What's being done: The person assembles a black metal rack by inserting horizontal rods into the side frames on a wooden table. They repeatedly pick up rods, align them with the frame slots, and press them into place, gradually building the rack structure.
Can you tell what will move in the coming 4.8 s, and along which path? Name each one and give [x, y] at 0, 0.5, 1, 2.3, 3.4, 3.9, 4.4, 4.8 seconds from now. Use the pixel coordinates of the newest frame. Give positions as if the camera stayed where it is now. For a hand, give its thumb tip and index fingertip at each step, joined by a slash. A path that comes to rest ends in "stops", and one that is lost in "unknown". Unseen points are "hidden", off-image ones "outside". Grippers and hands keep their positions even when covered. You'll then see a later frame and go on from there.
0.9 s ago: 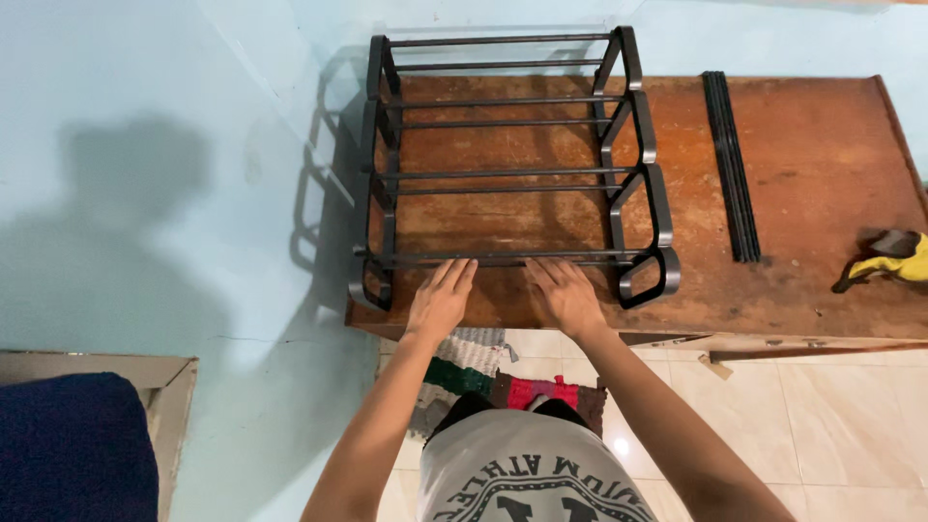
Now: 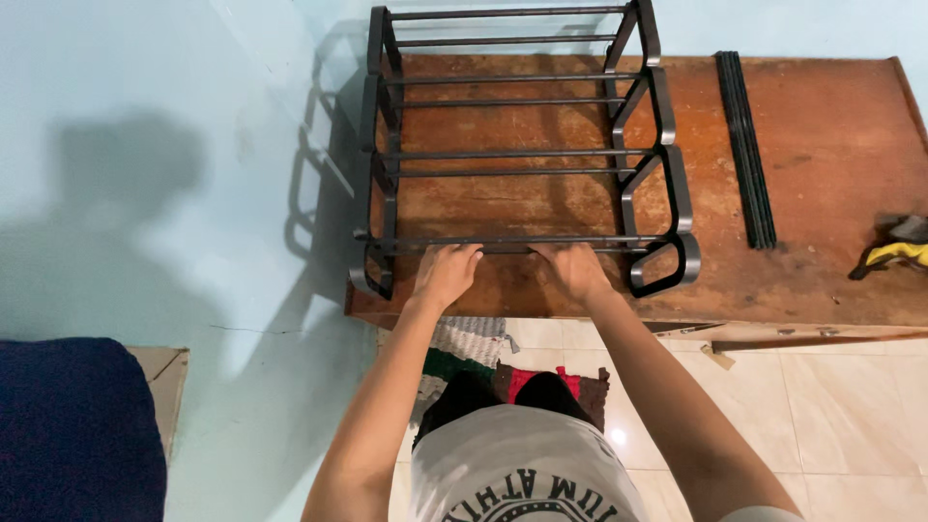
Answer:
black metal rack: [510, 151] [514, 145] [525, 148] [510, 130] [502, 156] [498, 154] [511, 144] [511, 142]
left hand: [477, 254]/[477, 249] [479, 256]/[477, 239] [442, 249]/[454, 225] [439, 165]/[453, 147] [619, 168]/[622, 160] [616, 166]/[622, 154] [523, 171]/[536, 161] [510, 167]/[508, 158]
right hand: [540, 268]/[532, 244] [540, 260]/[537, 238] [594, 251]/[595, 231] [552, 164]/[546, 146] [653, 167]/[652, 157] [651, 169]/[653, 157] [613, 157]/[606, 148] [568, 160]/[564, 148]

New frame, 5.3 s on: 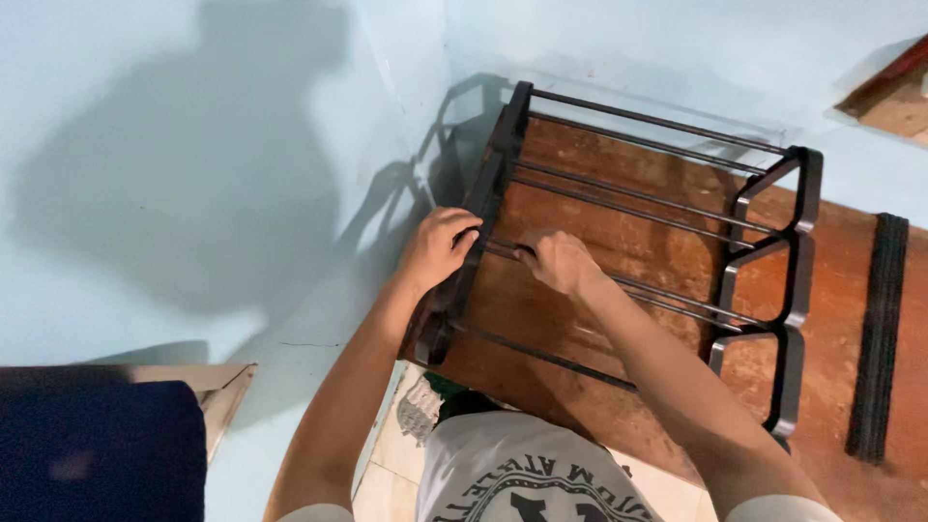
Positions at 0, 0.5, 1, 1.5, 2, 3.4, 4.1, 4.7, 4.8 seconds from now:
black metal rack: [624, 254] [602, 251] [600, 255] [595, 250] [602, 262] [600, 260] [591, 263] [594, 245] [596, 239]
left hand: [475, 231]/[477, 220] [459, 226]/[456, 202] [461, 228]/[457, 206] [451, 232]/[453, 212] [464, 172]/[470, 162] [485, 162]/[481, 141] [535, 188]/[547, 173] [684, 220]/[695, 207] [713, 222]/[720, 212]
right hand: [518, 254]/[522, 246] [485, 255]/[478, 232] [483, 254]/[478, 233] [480, 240]/[473, 216] [521, 187]/[523, 178] [509, 192]/[513, 178] [600, 204]/[604, 189] [819, 239]/[810, 219] [805, 242]/[799, 221]

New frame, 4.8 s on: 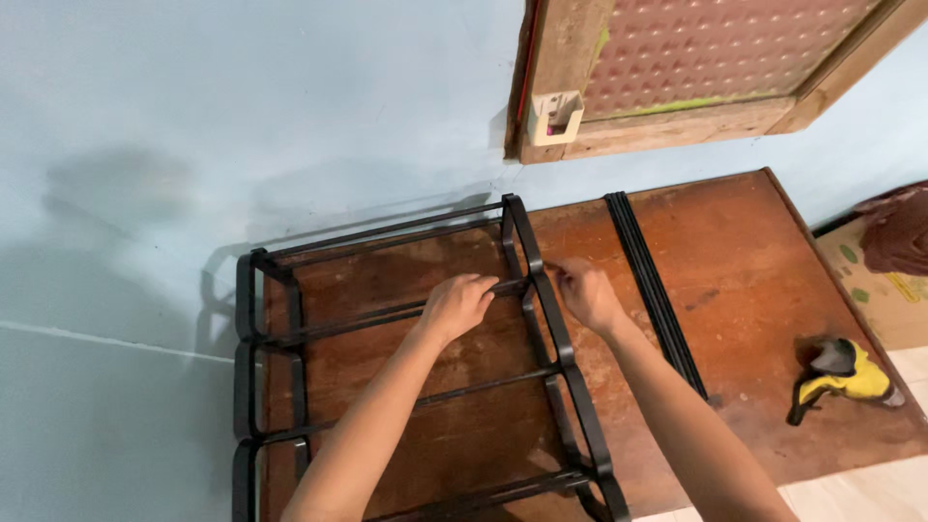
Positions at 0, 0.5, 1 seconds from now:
left hand: [492, 292]/[495, 278] [520, 286]/[521, 282] [510, 277]/[507, 265]
right hand: [563, 272]/[549, 258] [545, 287]/[541, 274] [553, 272]/[545, 262]

